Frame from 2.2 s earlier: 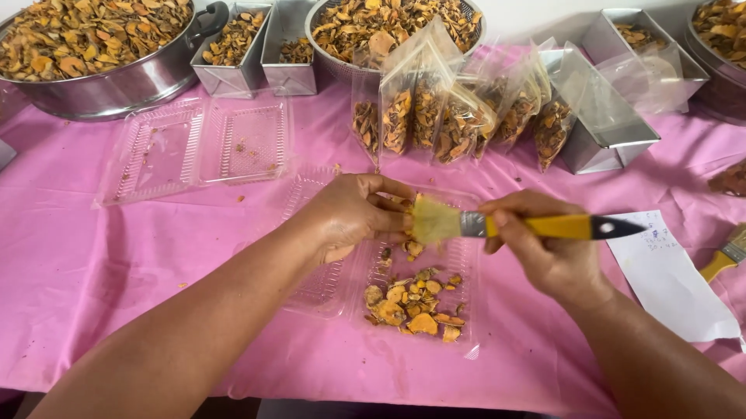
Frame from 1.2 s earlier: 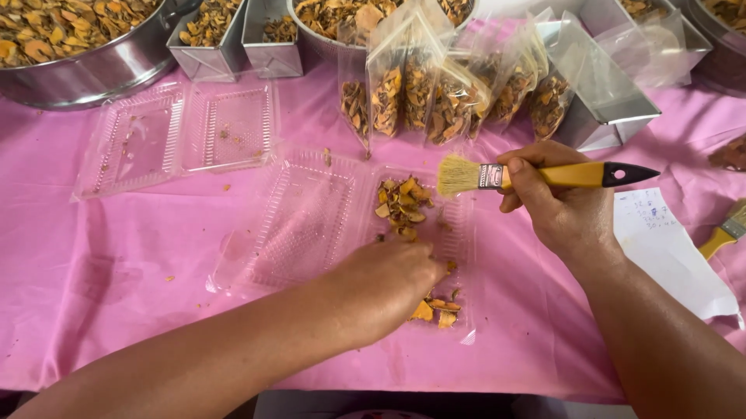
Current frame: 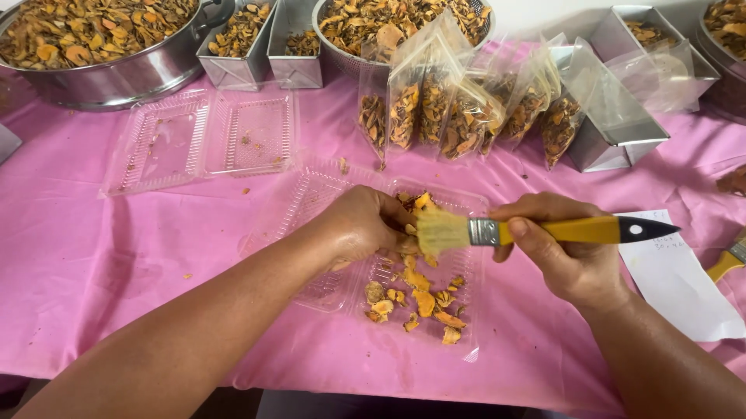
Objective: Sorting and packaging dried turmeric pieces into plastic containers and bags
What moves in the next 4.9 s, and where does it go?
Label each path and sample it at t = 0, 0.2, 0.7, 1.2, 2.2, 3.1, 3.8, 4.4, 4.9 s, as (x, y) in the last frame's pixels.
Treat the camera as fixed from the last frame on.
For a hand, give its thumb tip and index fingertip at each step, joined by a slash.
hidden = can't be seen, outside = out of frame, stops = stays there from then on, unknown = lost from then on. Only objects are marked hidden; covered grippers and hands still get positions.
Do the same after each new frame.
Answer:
yellow-handled paintbrush with black tip: (542, 230) (529, 231) (543, 219) (558, 187) (530, 194) (590, 167) (572, 172) (540, 185) (536, 185)
small heap of dried turmeric pieces: (413, 239) (417, 230) (418, 211) (431, 221) (420, 211) (431, 209) (424, 217) stops
left hand: (416, 243)/(416, 231) (417, 239)/(420, 221) (421, 207)/(422, 197) (400, 210)/(412, 219) (436, 292)/(437, 298) (435, 202)/(435, 161) (437, 285)/(446, 288) (439, 317)/(440, 325) (430, 324)/(424, 328)
right hand: (507, 220)/(487, 217) (500, 225)/(486, 226) (516, 211)/(497, 208) (531, 175)/(517, 178) (506, 188)/(498, 192) (579, 151)/(562, 157) (551, 156)/(539, 164) (519, 171)/(510, 180) (517, 172)/(508, 179)

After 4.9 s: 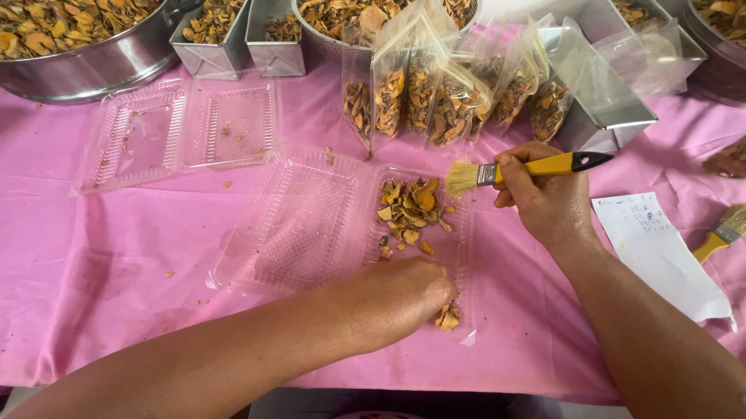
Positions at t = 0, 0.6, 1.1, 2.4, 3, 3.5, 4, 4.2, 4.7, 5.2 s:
yellow-handled paintbrush with black tip: (525, 170) (532, 208) (530, 178) (514, 175) (513, 177) (521, 173) (500, 223) (529, 193) (537, 168) (531, 168)
left hand: (422, 313)/(415, 317) (405, 223)/(406, 211) (403, 192)/(404, 178) (380, 307)/(401, 315) (375, 311)/(377, 319) (360, 306)/(370, 310) (396, 220)/(401, 206) (400, 201)/(402, 191) (405, 168)/(405, 168) (418, 257)/(429, 254)
right hand: (505, 157)/(497, 165) (510, 205)/(488, 194) (505, 171)/(491, 169) (492, 167)/(486, 174) (489, 167)/(485, 175) (499, 163)/(493, 169) (478, 225)/(459, 211) (511, 189)/(492, 183) (515, 156)/(503, 154) (505, 159)/(495, 162)

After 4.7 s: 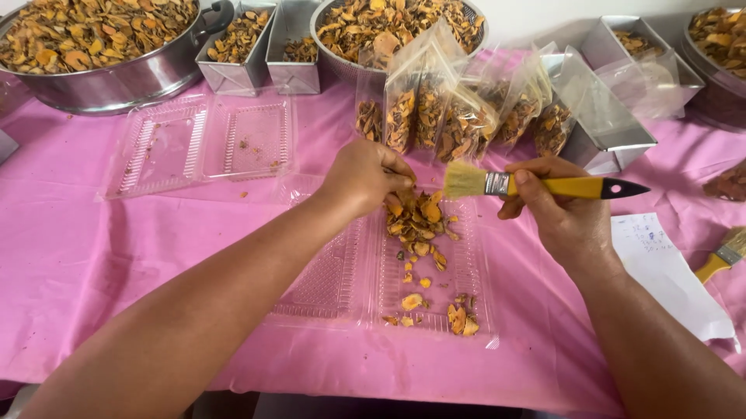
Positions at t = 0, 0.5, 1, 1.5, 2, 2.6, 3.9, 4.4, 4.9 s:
yellow-handled paintbrush with black tip: (541, 186) (535, 186) (533, 189) (530, 189) (531, 190) (516, 227) (514, 199) (512, 201) (541, 201)
small heap of dried turmeric pieces: (414, 212) (411, 215) (411, 215) (411, 215) (411, 215) (405, 230) stops
left hand: (414, 183)/(415, 183) (425, 270)/(436, 266) (447, 315)/(450, 322) (432, 315)/(436, 328) (435, 311)/(434, 318) (415, 233)/(426, 211) (388, 320)/(401, 324) (436, 287)/(391, 299) (404, 250)/(422, 243)
right hand: (520, 174)/(508, 172) (510, 177)/(501, 180) (508, 180)/(499, 183) (505, 181)/(498, 185) (505, 181)/(497, 184) (491, 225)/(476, 209) (491, 193)/(487, 195) (490, 197)/(485, 197) (516, 187)/(505, 180)

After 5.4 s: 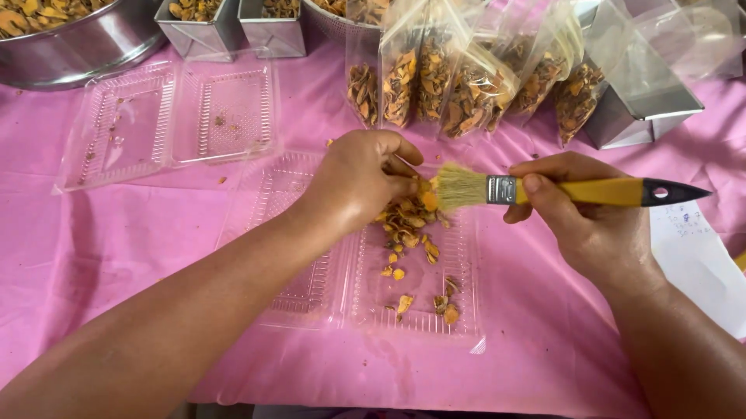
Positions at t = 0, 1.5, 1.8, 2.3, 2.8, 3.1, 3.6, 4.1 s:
yellow-handled paintbrush with black tip: (565, 191) (561, 189) (559, 191) (555, 192) (570, 193) (554, 204) (571, 188) (564, 195)
small heap of dried turmeric pieces: (414, 204) (400, 205) (400, 205) (400, 205) (400, 205) (402, 211) (396, 214) (396, 214)
left hand: (417, 189)/(422, 167) (442, 309)/(449, 312) (431, 314)/(426, 315) (439, 327)/(432, 328) (437, 269)/(452, 266) (407, 180)/(408, 163) (418, 309)/(414, 313) (412, 313)/(412, 320)
right hand: (528, 180)/(511, 170) (522, 178)/(510, 173) (520, 179)/(510, 173) (519, 182)/(509, 173) (536, 181)/(526, 168) (520, 196)/(505, 187) (532, 174)/(519, 168) (522, 181)/(511, 174)

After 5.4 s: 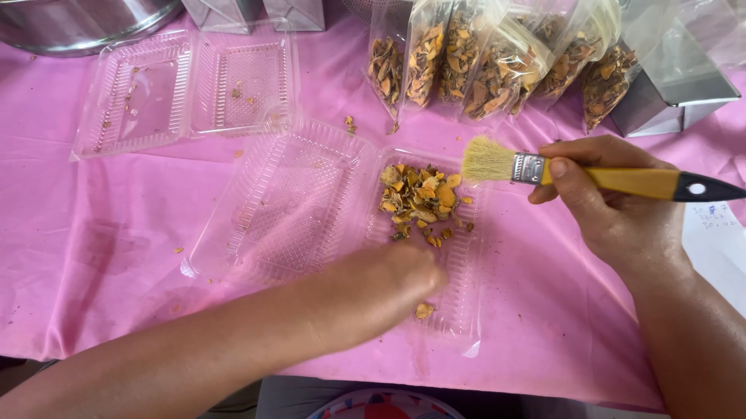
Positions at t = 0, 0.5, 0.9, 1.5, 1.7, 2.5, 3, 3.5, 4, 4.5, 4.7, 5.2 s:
yellow-handled paintbrush with black tip: (597, 178) (600, 186) (497, 269) (402, 325) (389, 329) (566, 255) (472, 163) (535, 210) (500, 195) (449, 204) (461, 153) (495, 184)
clear plastic clamshell container: (353, 230) (349, 231) (349, 231) (349, 231) (335, 242) (434, 268) (434, 276) (483, 244) (500, 231) (490, 227) stops
small heap of dried turmeric pieces: (420, 197) (422, 197) (399, 196) (399, 196) (396, 210) (418, 200) (345, 247) (400, 238) (405, 206) (353, 185) (336, 185) (336, 185)
left hand: (409, 308)/(406, 308) (414, 175)/(431, 157) (363, 270)/(369, 270) (331, 302)/(368, 276) (240, 187)/(281, 172) (341, 269)/(382, 255) (368, 349)/(368, 328) (336, 231)/(327, 222) (378, 219)/(376, 220) (369, 215)/(371, 217) stops
right hand: (554, 164)/(544, 152) (567, 184)/(540, 168) (466, 272)/(444, 267) (383, 325)/(413, 333) (383, 339)/(398, 325) (547, 282)/(538, 232) (472, 189)/(446, 165) (523, 238)/(506, 199) (480, 196)/(461, 179) (430, 213)/(398, 209) (444, 170)/(414, 162) (478, 201)/(451, 186)

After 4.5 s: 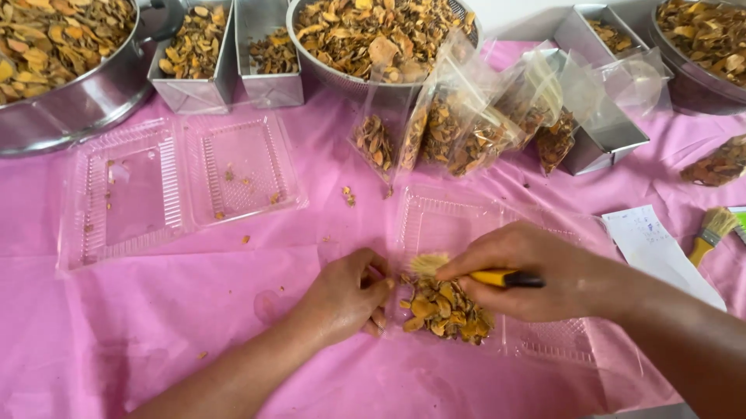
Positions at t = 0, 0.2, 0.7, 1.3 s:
yellow-handled paintbrush with black tip: (478, 275) (477, 228) (507, 249) (559, 286)
clear plastic clamshell container: (501, 279) (501, 276) (502, 275) (480, 273)
left hand: (389, 282)/(390, 284) (387, 284)/(390, 285) (386, 285)/(389, 284) (360, 286)/(360, 286)
right hand: (463, 285)/(432, 284) (463, 242)/(436, 239) (495, 264)/(466, 252) (543, 294)/(497, 264)

